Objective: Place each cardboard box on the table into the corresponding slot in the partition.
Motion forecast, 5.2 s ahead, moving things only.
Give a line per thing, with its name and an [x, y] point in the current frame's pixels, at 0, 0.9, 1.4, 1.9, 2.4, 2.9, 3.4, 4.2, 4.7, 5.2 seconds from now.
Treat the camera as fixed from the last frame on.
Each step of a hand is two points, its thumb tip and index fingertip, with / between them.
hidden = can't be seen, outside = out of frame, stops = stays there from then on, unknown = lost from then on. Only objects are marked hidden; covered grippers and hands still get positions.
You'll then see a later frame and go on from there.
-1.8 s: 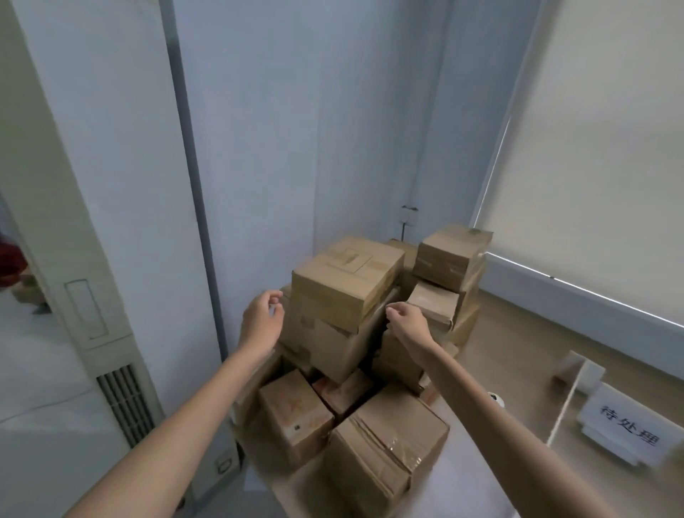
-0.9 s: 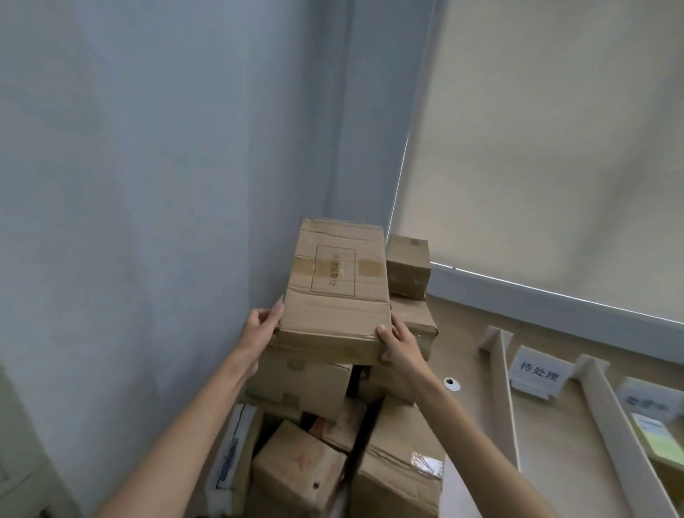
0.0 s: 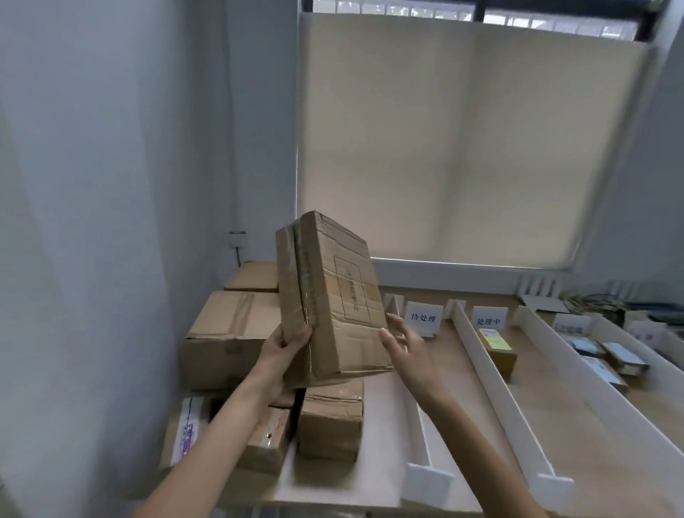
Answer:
large flat cardboard box with green note: [333, 299] [378, 337] [379, 378] [459, 431] [543, 414] [480, 360] [440, 351] [435, 354] stops
left hand: [316, 325]/[310, 319] [346, 351]/[320, 321] [350, 382]/[333, 360] [434, 421]/[415, 409] [531, 405]/[491, 394] [467, 362]/[445, 338] [434, 354]/[425, 340] [386, 346]/[383, 340] [296, 370]/[291, 355] [283, 332]/[285, 319]
right hand: [376, 329]/[384, 313] [442, 363]/[410, 361] [440, 381]/[425, 373] [507, 449]/[510, 429] [598, 435]/[591, 420] [513, 370]/[508, 359] [463, 358]/[462, 353] [441, 360]/[433, 358] [369, 335]/[360, 334] [299, 299]/[318, 285]

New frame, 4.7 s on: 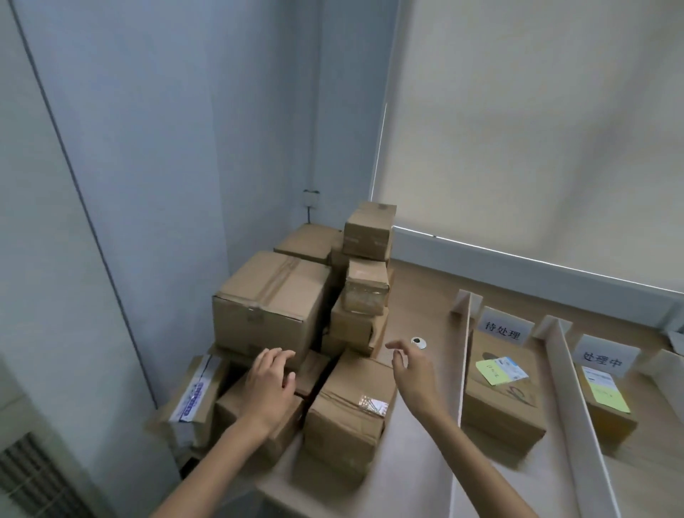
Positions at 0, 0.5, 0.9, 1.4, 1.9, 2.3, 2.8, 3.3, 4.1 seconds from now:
small cardboard box with blue note marked 1100: [367, 285] [366, 276] [370, 287] [378, 294] [421, 366] [579, 464] outside outside [639, 416]
left hand: [292, 369]/[293, 349] [295, 317]/[303, 302] [283, 301]/[294, 291] [319, 286]/[318, 275] [396, 357]/[389, 336] [568, 458]/[548, 420] outside [679, 431]/[669, 417] [616, 395]/[612, 387]
right hand: [396, 351]/[385, 345] [332, 279]/[360, 267] [361, 284]/[364, 282] [368, 314]/[375, 310] [423, 374]/[432, 374] [612, 489]/[624, 492] outside outside [663, 417]/[664, 424]

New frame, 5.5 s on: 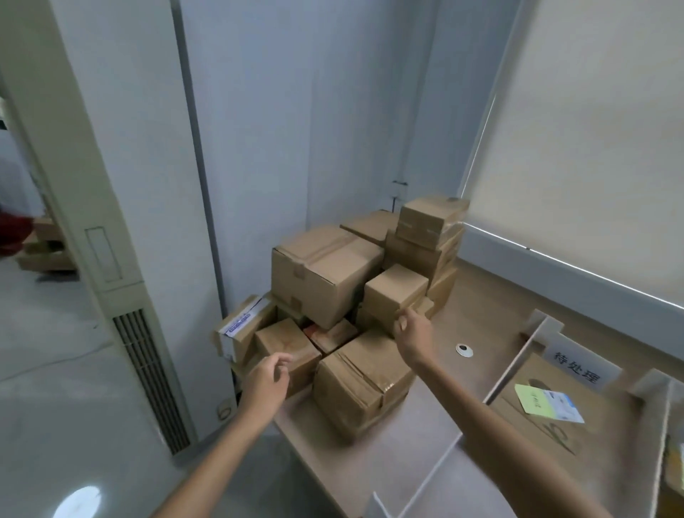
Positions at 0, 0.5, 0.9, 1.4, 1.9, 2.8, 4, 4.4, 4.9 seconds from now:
small cardboard box with green note and scribbled label: [394, 295] [398, 292] [397, 281] [367, 279] [402, 350] outside [490, 474] stops
left hand: [286, 365]/[295, 358] [317, 299]/[327, 297] [329, 282]/[336, 280] [329, 264]/[338, 260] [362, 329]/[380, 304] outside/[540, 499] [364, 382]/[372, 382] [310, 347]/[318, 346] [314, 330]/[317, 327]
right hand: [398, 321]/[395, 317] [392, 311]/[395, 281] [389, 285]/[400, 277] [324, 291]/[348, 294] [382, 353]/[405, 361] outside [454, 422]/[448, 410] [358, 374]/[373, 386] [364, 379]/[370, 385]

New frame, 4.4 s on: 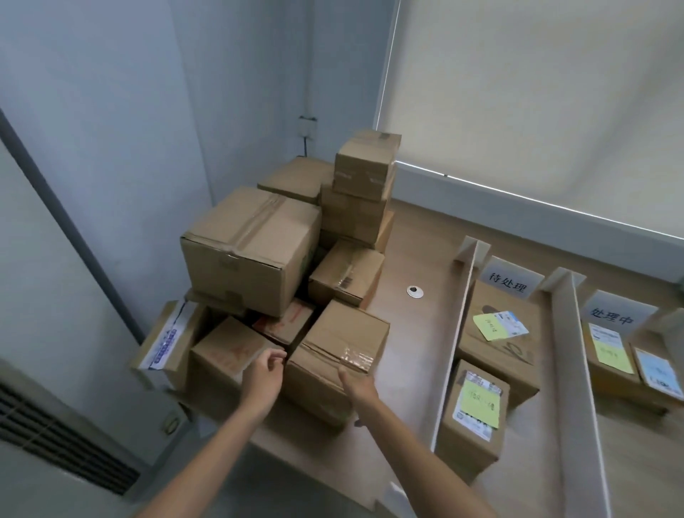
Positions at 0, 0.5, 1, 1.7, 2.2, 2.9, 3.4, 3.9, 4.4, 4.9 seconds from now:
medium creased cardboard box with green note: [337, 361] [345, 352] [356, 303] [382, 317] [437, 392] [569, 387] [521, 304] [509, 305] stops
left hand: [279, 358]/[287, 353] [275, 335]/[277, 329] [316, 328]/[312, 291] [304, 318]/[321, 302] [390, 377]/[389, 349] [576, 434]/[553, 369] [512, 309]/[509, 280] [467, 301]/[462, 287] [242, 356]/[244, 341] [126, 342]/[132, 328]
right hand: [341, 368]/[357, 371] [350, 373]/[356, 374] [359, 328]/[372, 318] [424, 368]/[409, 354] [451, 458]/[464, 440] [647, 436]/[625, 424] [566, 316]/[565, 316] [568, 324]/[565, 318] [340, 365]/[325, 364] [183, 350]/[184, 348]

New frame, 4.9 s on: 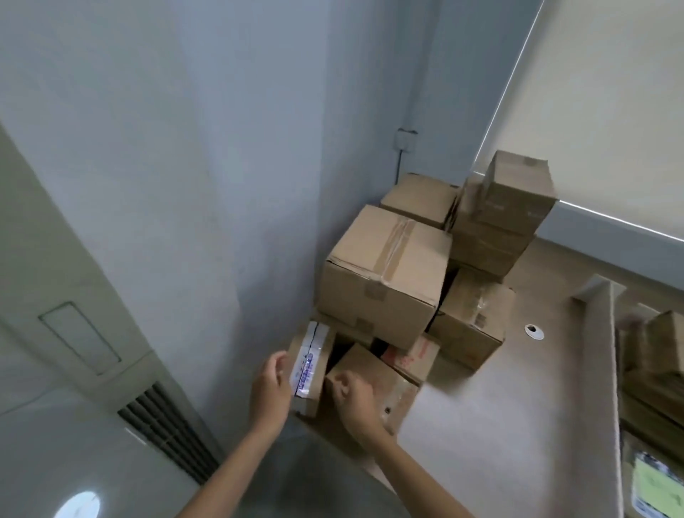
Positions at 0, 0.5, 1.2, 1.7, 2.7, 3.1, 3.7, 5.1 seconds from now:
narrow cardboard box with white printed tape and green note: [308, 365] [296, 351] [366, 325] [422, 336] outside outside outside outside
left hand: [284, 368]/[285, 353] [265, 364]/[277, 355] [288, 289]/[338, 303] [416, 359]/[407, 305] outside outside outside outside/[621, 511]
right hand: [336, 383]/[334, 381] [277, 363]/[318, 347] [406, 361]/[382, 350] [481, 372]/[470, 362] outside outside outside outside

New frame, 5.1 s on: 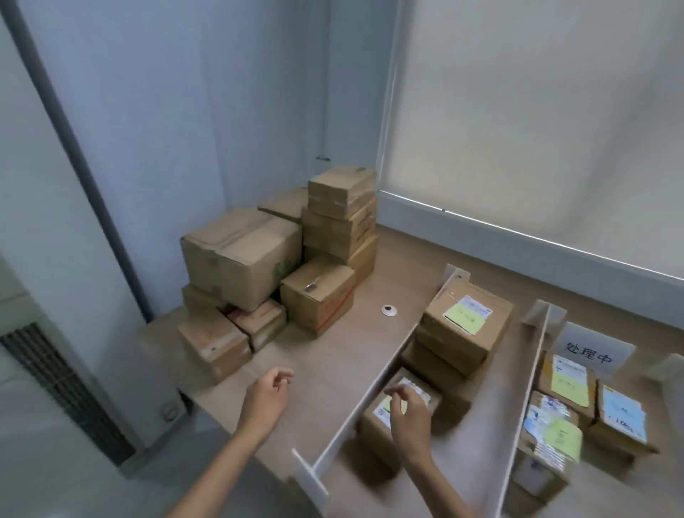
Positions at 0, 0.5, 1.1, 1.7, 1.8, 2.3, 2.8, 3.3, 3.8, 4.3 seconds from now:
cardboard box with red print and blue note: [215, 344] [215, 344] [212, 336] [175, 305] [172, 302] [196, 310] [342, 425] outside outside outside
left hand: [284, 381]/[294, 377] [149, 382]/[161, 375] [138, 349]/[146, 343] [116, 298]/[130, 306] [102, 297]/[133, 303] [126, 310]/[167, 285] [252, 407]/[305, 370] outside outside outside
right hand: [395, 400]/[383, 395] [237, 355]/[232, 352] [199, 361]/[216, 325] [173, 322]/[174, 323] [170, 330]/[171, 328] [177, 326]/[211, 328] [387, 510]/[428, 497] outside outside outside

